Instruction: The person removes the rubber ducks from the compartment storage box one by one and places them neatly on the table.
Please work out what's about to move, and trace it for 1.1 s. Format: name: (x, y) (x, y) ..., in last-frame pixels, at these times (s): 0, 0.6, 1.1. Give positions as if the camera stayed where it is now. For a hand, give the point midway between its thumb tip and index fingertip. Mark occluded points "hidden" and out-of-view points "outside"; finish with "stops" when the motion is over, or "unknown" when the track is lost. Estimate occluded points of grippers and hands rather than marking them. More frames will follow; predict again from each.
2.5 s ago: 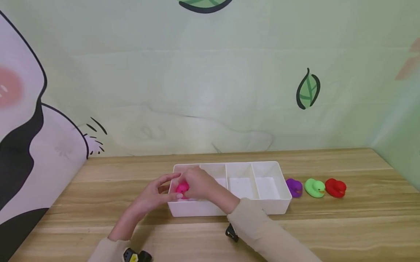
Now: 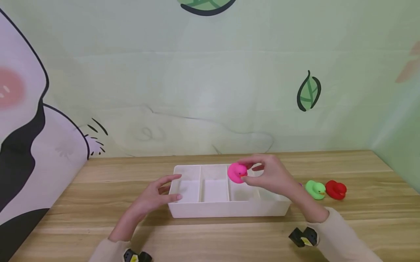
pink rubber duck: (237, 172) (268, 172) (294, 171)
right hand: (234, 168) (262, 168) (288, 166)

